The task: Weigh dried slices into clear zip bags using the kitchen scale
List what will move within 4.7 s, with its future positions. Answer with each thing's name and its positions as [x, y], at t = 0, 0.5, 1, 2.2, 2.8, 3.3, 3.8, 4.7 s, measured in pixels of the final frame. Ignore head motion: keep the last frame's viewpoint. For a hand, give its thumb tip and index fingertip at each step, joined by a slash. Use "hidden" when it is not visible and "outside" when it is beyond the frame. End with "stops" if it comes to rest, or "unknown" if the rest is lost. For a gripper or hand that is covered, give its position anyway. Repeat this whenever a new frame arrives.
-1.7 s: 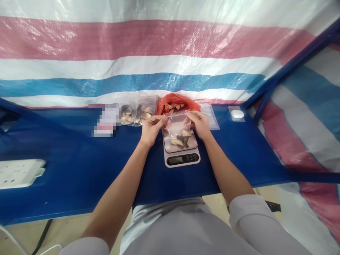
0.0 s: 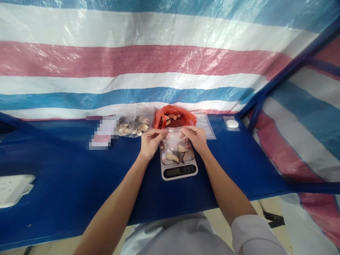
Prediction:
left hand: [168, 131]/[166, 134] [170, 132]/[168, 133] [172, 133]/[170, 132] [173, 135]/[171, 134] [172, 134]/[170, 133] [172, 133]/[170, 135] [174, 135]/[173, 136] [172, 132]/[172, 136]
right hand: [182, 129]/[180, 131] [179, 130]/[179, 131] [178, 132]/[177, 134] [178, 134]/[176, 137] [179, 132]/[178, 134] [178, 133]/[178, 134] [177, 134]/[176, 135] [180, 130]/[178, 132]

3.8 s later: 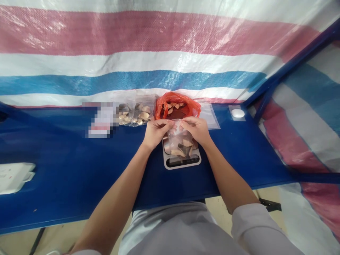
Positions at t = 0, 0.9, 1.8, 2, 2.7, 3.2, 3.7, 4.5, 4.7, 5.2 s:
clear zip bag filled with dried slices: [180, 142] [179, 138] [140, 103] [139, 104] [138, 106] [138, 106] [143, 108] stops
left hand: [177, 122]/[175, 124] [175, 119]/[174, 124] [129, 111]/[133, 107] [128, 114]/[132, 109] [127, 115]/[132, 109] [126, 116]/[132, 109] [131, 116]/[134, 111] [158, 139]/[160, 129] stops
right hand: [179, 122]/[179, 123] [183, 118]/[181, 121] [152, 99]/[150, 100] [150, 99]/[148, 98] [138, 116]/[136, 109] [133, 112]/[133, 107] [159, 119]/[156, 113] [196, 134]/[192, 126] stops

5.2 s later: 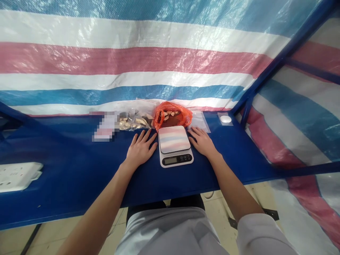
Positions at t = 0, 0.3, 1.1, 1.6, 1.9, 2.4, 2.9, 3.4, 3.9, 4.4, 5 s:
clear zip bag: [200, 121] [200, 121] [200, 121] [200, 121] [196, 121] [196, 118] [179, 124] [165, 122] [154, 120] [161, 125] [149, 130]
left hand: [155, 143]/[156, 133] [155, 144]/[156, 133] [155, 144]/[155, 134] [153, 142]/[154, 137] [151, 138]/[154, 136] [171, 123]/[172, 122] [173, 120]/[173, 118] [156, 114]/[156, 111] [152, 111]/[151, 108] [157, 116]/[159, 115] [153, 125]/[153, 122]
right hand: [190, 138]/[187, 131] [190, 138]/[187, 131] [193, 128]/[191, 124] [194, 125]/[191, 124] [201, 120]/[199, 119] [197, 113]/[194, 116] [184, 113]/[181, 115] [175, 112]/[168, 116] [155, 116]/[155, 115] [166, 112]/[165, 113] [159, 121]/[159, 120]

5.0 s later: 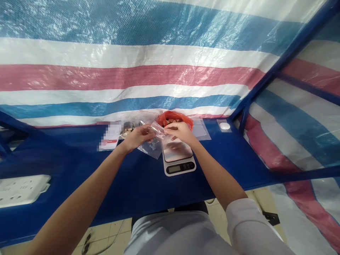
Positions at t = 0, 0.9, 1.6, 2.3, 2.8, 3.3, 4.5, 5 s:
clear zip bag: [154, 140] [159, 146] [163, 144] [168, 140] [167, 141] [166, 143] [157, 150] [155, 147]
left hand: [158, 135]/[157, 132] [164, 132]/[163, 136] [160, 136]/[157, 140] [176, 147]/[163, 120] [169, 144]/[165, 126] [168, 143]/[166, 127] [147, 135]/[155, 131] [150, 130]/[155, 126]
right hand: [163, 131]/[163, 130] [165, 138]/[162, 137] [169, 134]/[168, 135] [169, 133]/[167, 134] [174, 130]/[172, 131] [164, 137]/[163, 138] [169, 139]/[168, 143] [168, 136]/[168, 141]

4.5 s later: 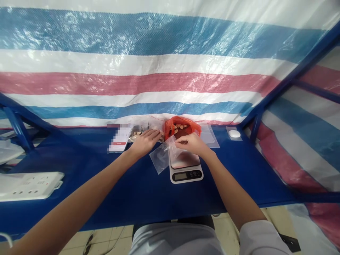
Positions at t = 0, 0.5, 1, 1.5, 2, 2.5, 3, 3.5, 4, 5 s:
clear zip bag: [164, 154] [162, 151] [163, 148] [170, 149] [170, 147] [169, 142] [166, 141] [166, 140] [169, 137] [170, 138]
left hand: [155, 138]/[163, 135] [158, 134]/[163, 130] [163, 136]/[166, 129] [178, 148]/[174, 126] [178, 146]/[175, 129] [176, 141]/[173, 127] [172, 139]/[169, 127] [172, 139]/[168, 126] [176, 135]/[174, 122] [178, 137]/[177, 125]
right hand: [176, 144]/[176, 148] [175, 141]/[176, 146] [175, 138]/[176, 143] [173, 140]/[173, 144] [174, 137]/[177, 143] [182, 128]/[179, 128] [173, 130]/[171, 130] [172, 130]/[170, 129] [178, 132]/[174, 131] [181, 132]/[178, 133]

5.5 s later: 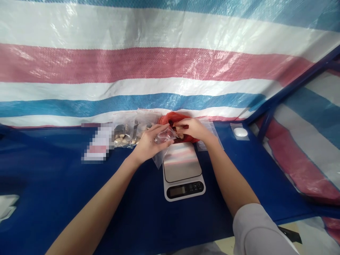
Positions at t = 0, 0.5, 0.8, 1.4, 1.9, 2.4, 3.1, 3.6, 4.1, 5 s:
pinch of dried slices: [180, 131] [177, 129] [172, 133] [168, 134] hidden hidden hidden hidden hidden hidden
pinch of dried slices: hidden hidden hidden hidden hidden hidden [178, 128] [177, 127] [177, 130] [168, 134]
left hand: [173, 142]/[172, 125] [176, 144]/[173, 125] [178, 143]/[176, 131] [177, 142]/[174, 133] [175, 143]/[170, 123] [174, 144]/[171, 126] [174, 143]/[171, 126] [174, 143]/[172, 127] [175, 143]/[172, 126] [177, 144]/[175, 128]
right hand: [179, 130]/[177, 134] [176, 131]/[176, 134] [174, 135]/[174, 142] [172, 136]/[164, 135] [183, 131]/[178, 131] [178, 134]/[175, 132] [179, 132]/[177, 131] [179, 130]/[178, 129] [178, 129]/[172, 128] [172, 135]/[166, 135]

